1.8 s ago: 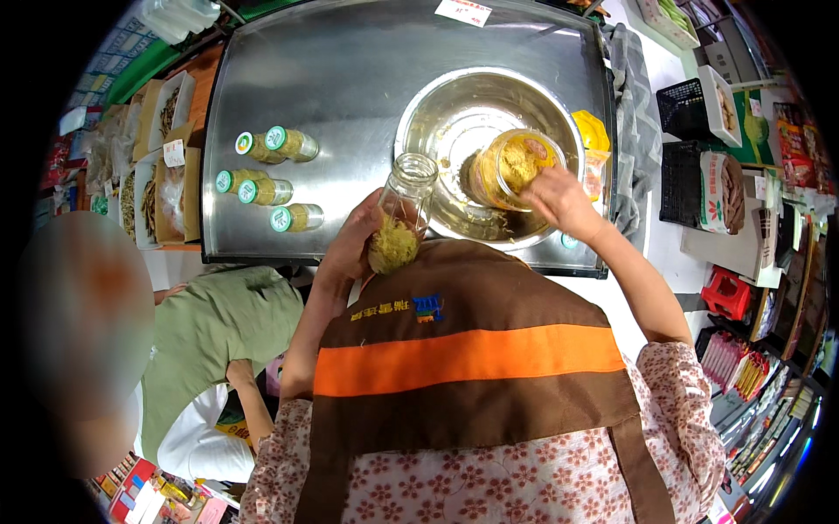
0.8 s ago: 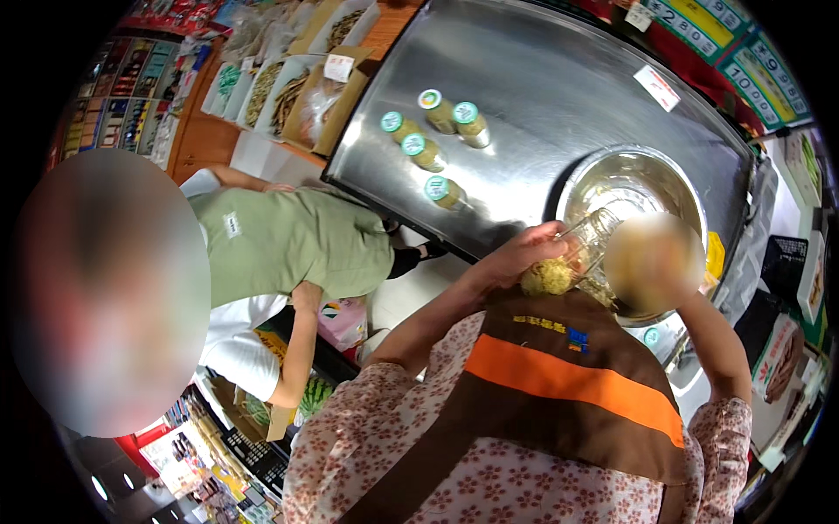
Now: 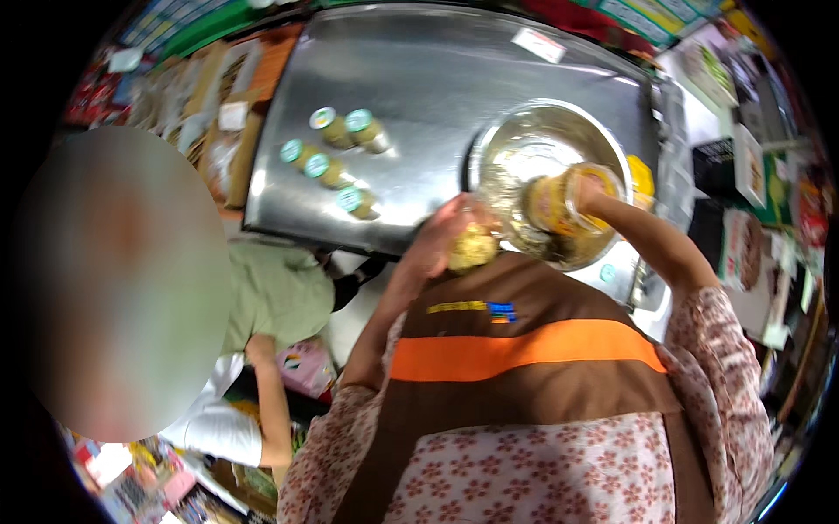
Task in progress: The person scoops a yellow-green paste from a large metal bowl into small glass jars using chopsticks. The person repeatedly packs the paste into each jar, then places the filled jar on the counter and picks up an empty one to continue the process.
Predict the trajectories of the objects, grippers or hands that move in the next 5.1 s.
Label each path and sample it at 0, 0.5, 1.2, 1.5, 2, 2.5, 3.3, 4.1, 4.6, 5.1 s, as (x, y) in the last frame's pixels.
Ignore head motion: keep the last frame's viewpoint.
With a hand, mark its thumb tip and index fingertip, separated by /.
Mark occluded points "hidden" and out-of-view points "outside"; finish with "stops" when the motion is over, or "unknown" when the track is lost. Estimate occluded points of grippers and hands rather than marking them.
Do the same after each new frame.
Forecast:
clear open glass jar: (475, 236) (509, 214) (546, 210) (592, 201) (582, 193) (571, 189) (594, 205) (587, 217) (587, 228) (586, 224)
left hand: (468, 215)/(484, 200) (507, 202)/(514, 199) (540, 184)/(555, 194) (590, 173)/(601, 185) (584, 165)/(589, 183) (570, 161)/(579, 186) (593, 193)/(594, 172) (588, 203)/(586, 183) (590, 218)/(579, 186) (588, 214)/(578, 184)
right hand: (568, 203)/(567, 195) (604, 198)/(601, 190) (615, 194)/(619, 181) (606, 206)/(612, 188) (609, 201)/(619, 182) (632, 200)/(640, 185) (668, 192)/(674, 176) (657, 211)/(654, 182) (641, 211)/(643, 194) (655, 193)/(641, 187)

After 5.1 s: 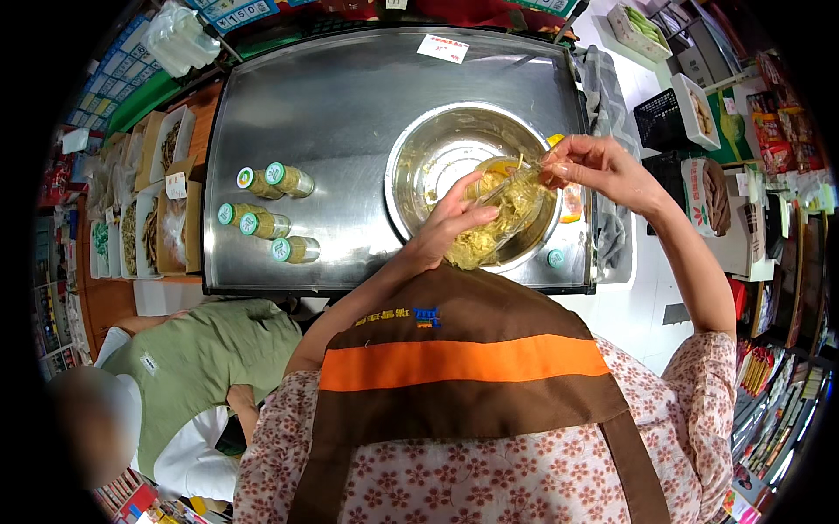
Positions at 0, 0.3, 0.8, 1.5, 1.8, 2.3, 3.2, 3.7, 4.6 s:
clear open glass jar: (498, 219) (485, 206) (437, 204) (449, 212) (458, 217) (488, 235) (475, 234) (477, 235) (476, 242)
wooden chopstick: hidden hidden (513, 221) (554, 160) (545, 172) (538, 194) (542, 186) (562, 171) (506, 205)
left hand: (492, 210)/(486, 179) (475, 194)/(481, 170) (413, 191)/(446, 190) (435, 207)/(453, 192) (446, 214)/(464, 199) (474, 218)/(499, 210) (462, 216)/(487, 213) (465, 215)/(490, 212) (467, 220)/(491, 220)
right hand: (556, 170)/(543, 166) (570, 123)/(544, 139) (519, 224)/(514, 216) (597, 140)/(584, 140) (634, 188)/(615, 179) (572, 157)/(554, 162) (596, 154)/(576, 158) (640, 139)/(616, 137) (540, 182)/(528, 186)

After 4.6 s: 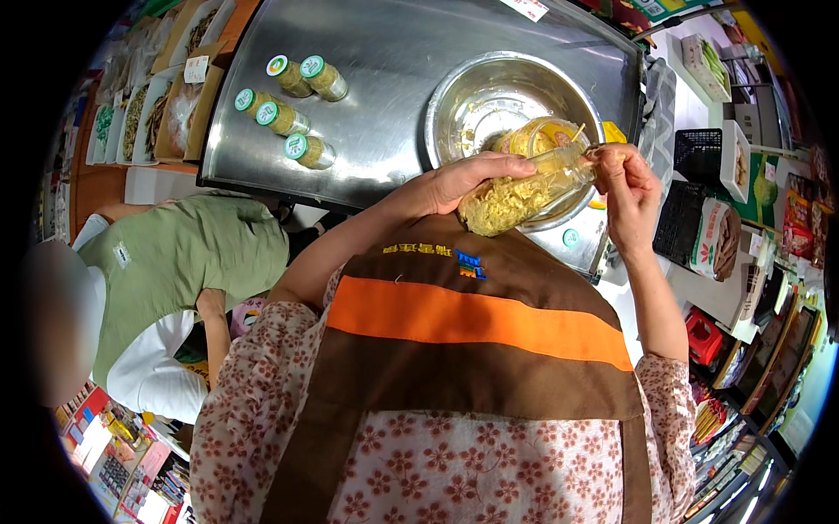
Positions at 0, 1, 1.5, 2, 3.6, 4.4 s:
clear open glass jar: (526, 191) (525, 189) (523, 187) (522, 185) (519, 184) (515, 177)
wooden chopstick: (570, 165) (582, 176) (613, 152) (611, 158) (608, 153) (561, 158)
left hand: (527, 166)/(545, 176) (520, 167)/(541, 172) (517, 163)/(530, 167) (515, 163)/(534, 168) (513, 159)/(535, 169) (503, 150)/(530, 163)
right hand: (613, 156)/(598, 156) (628, 171)/(614, 169) (672, 147)/(654, 137) (671, 149)/(650, 140) (681, 136)/(660, 127) (612, 144)/(601, 142)

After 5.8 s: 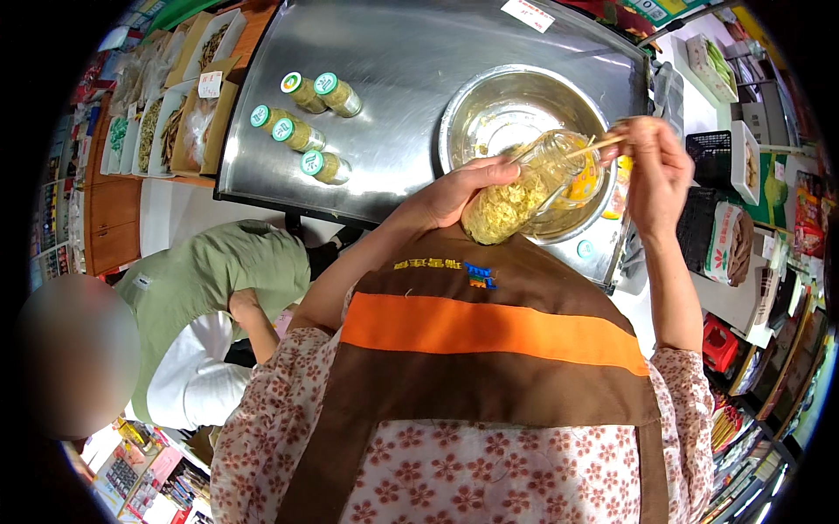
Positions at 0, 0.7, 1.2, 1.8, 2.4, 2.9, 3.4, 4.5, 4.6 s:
clear open glass jar: (519, 190) (517, 208) (511, 206) (504, 203) (500, 203) (480, 198) stops
wooden chopstick: (585, 149) (553, 179) (541, 196) (575, 167) (564, 184) (548, 168) (554, 153) (552, 155) (546, 158)
left hand: (512, 169)/(535, 170) (497, 248)/(517, 193) (499, 259)/(507, 190) (496, 251)/(496, 183) (487, 239)/(492, 185) (465, 178)/(483, 178) (467, 175)/(482, 169) stops
right hand: (636, 129)/(618, 131) (595, 169)/(584, 169) (600, 179)/(587, 178) (637, 155)/(619, 149) (607, 158)/(594, 155) (584, 144)/(572, 144) (588, 127)/(574, 132) (585, 125)/(570, 127) (569, 131)/(560, 132)

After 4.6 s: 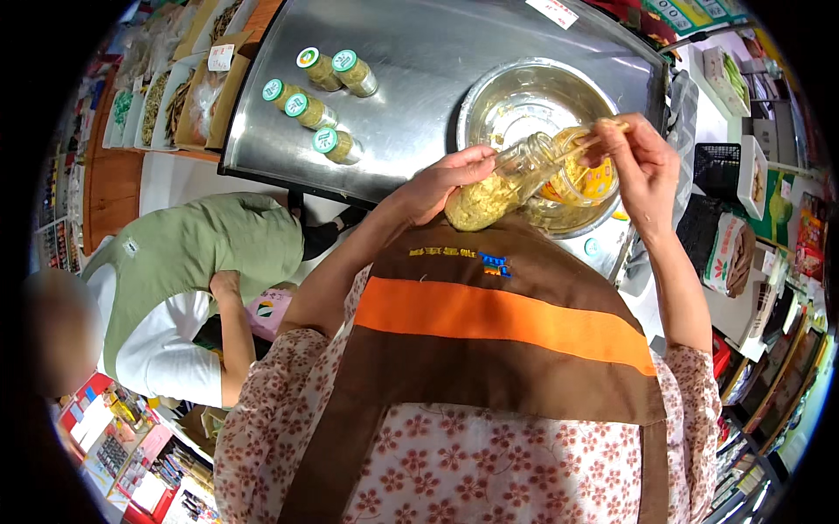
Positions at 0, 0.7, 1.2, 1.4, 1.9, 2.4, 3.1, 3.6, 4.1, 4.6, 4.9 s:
clear open glass jar: (502, 183) (495, 168) (477, 158) (482, 155) (499, 175) (491, 154) (518, 156) (556, 163) (557, 168) (563, 173) (556, 167)
wooden chopstick: (574, 149) (636, 122) (573, 169) (579, 163) stops
left hand: (491, 159)/(504, 158) (498, 185)/(503, 153) (479, 185)/(481, 155) (483, 183)/(486, 151) (489, 192)/(488, 165) (498, 183)/(506, 150) (529, 181)/(524, 150) (556, 198)/(547, 159) (550, 198)/(548, 154) (558, 204)/(551, 156) (548, 194)/(542, 148)
right hand: (600, 125)/(589, 126) (719, 122)/(699, 107) (585, 157)/(589, 160) (612, 150)/(614, 156) (594, 156)/(600, 163) (545, 166)/(536, 150) (598, 167)/(600, 151) (616, 178)/(617, 161) (624, 178)/(620, 159) (614, 163)/(617, 148) (612, 176)/(614, 145)

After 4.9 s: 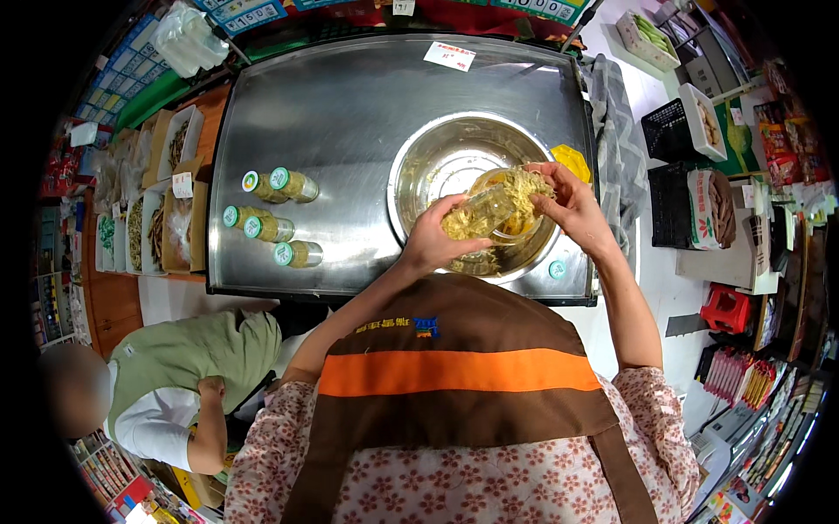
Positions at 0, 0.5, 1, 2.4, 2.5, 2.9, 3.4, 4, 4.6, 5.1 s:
clear open glass jar: (484, 214) (489, 217) (484, 216) (445, 218) (442, 219) (435, 220) (454, 237) (462, 251) (473, 254) (474, 253)
wooden chopstick: (518, 194) (518, 194) (518, 194) (518, 194) (515, 194) (505, 193) (604, 165) (563, 179) (551, 188) (551, 191)
wooden chopstick: (522, 170) (522, 170) (522, 170) (522, 170) (518, 174) (505, 190) (598, 173) (548, 190) (529, 201) (523, 203)
left hand: (482, 242)/(467, 200) (492, 247)/(473, 201) (483, 246)/(466, 201) (456, 248)/(441, 208) (454, 248)/(440, 206) (449, 239)/(439, 206) (444, 223)/(463, 225) (451, 216)/(478, 218) (449, 207)/(483, 227) (460, 216)/(487, 226)
right hand: (532, 205)/(526, 173) (523, 197)/(523, 182) (518, 200)/(519, 193) (515, 171)/(523, 173) (509, 183)/(516, 179) (499, 192)/(502, 193) (661, 145)/(634, 147) (595, 157)/(578, 161) (583, 157)/(566, 165) (565, 169)/(554, 179)

